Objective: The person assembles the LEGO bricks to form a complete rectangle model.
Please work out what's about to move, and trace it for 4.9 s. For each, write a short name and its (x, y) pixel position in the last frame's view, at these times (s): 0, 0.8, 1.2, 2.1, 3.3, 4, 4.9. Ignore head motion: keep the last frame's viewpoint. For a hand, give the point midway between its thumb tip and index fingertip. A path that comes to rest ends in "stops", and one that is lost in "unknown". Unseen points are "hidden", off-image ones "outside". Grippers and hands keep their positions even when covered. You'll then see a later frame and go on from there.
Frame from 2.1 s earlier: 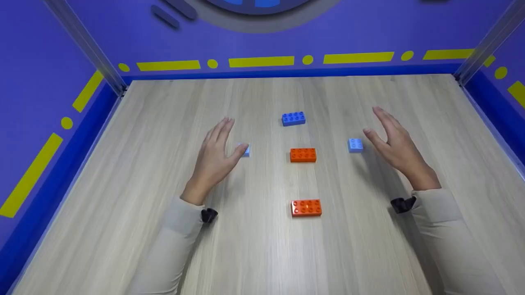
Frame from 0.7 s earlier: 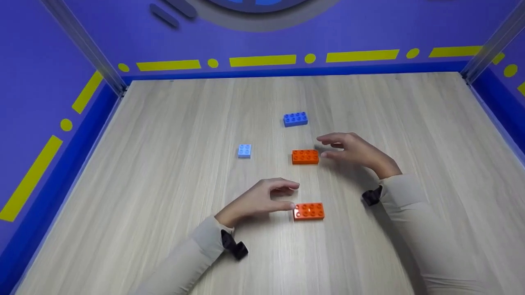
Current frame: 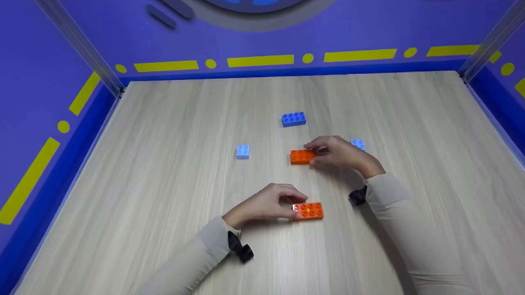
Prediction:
orange 2x4 LEGO brick: (308, 211) (306, 209) (303, 205) (295, 194) (290, 183) (290, 178) (290, 174)
orange 2x4 LEGO brick: (303, 157) (305, 157) (307, 159) (311, 163) (314, 168) (315, 171) (316, 173)
left hand: (306, 210) (304, 211) (301, 207) (294, 196) (289, 184) (289, 179) (286, 174)
right hand: (310, 159) (311, 162) (313, 163) (318, 167) (321, 173) (322, 175) (323, 178)

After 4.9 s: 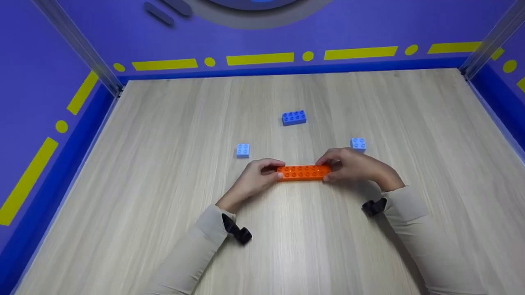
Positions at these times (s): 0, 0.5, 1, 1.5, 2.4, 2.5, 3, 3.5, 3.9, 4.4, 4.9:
right hand: (324, 177) (323, 179) (323, 179) (322, 179) (319, 143) (319, 141) (314, 127) (305, 122) (302, 121) (300, 124) (302, 128)

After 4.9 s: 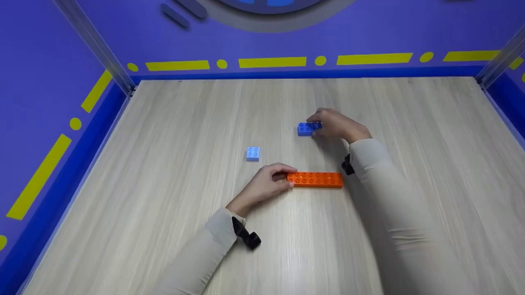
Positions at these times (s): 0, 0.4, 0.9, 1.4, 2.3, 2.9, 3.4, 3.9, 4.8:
dark blue 2x4 LEGO brick: (309, 129) (311, 131) (315, 137) (317, 142) (319, 153) (319, 160) (317, 167) (317, 171) (316, 175)
right hand: (313, 133) (314, 137) (319, 141) (321, 146) (325, 157) (324, 166) (321, 171) (321, 176) (320, 180)

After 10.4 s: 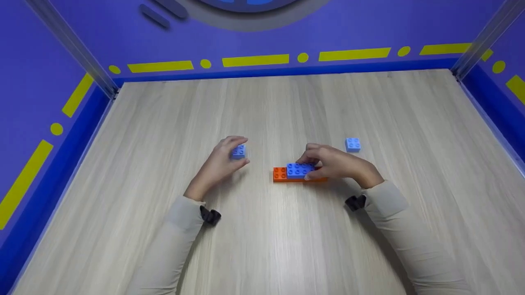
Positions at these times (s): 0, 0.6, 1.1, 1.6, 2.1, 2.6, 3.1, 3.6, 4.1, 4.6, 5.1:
light blue 2x2 LEGO brick: (239, 152) (239, 152) (240, 153) (241, 153) (245, 152) (252, 153) (263, 155) (270, 158) (275, 163) (279, 166) (279, 167)
left hand: (251, 154) (245, 154) (243, 154) (244, 156) (248, 156) (256, 157) (266, 159) (272, 162) (278, 166) (282, 168) (283, 169)

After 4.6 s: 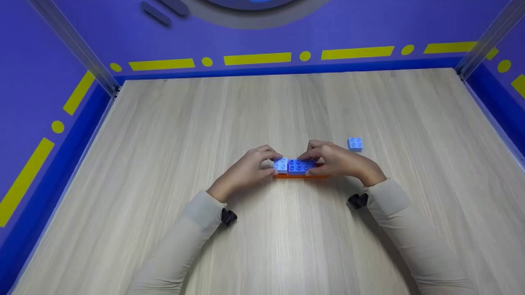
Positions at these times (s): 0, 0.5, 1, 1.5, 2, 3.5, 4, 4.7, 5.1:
right hand: (306, 170) (306, 171) (305, 171) (305, 171) (305, 171) (305, 171) (306, 170) (316, 157) (327, 149)

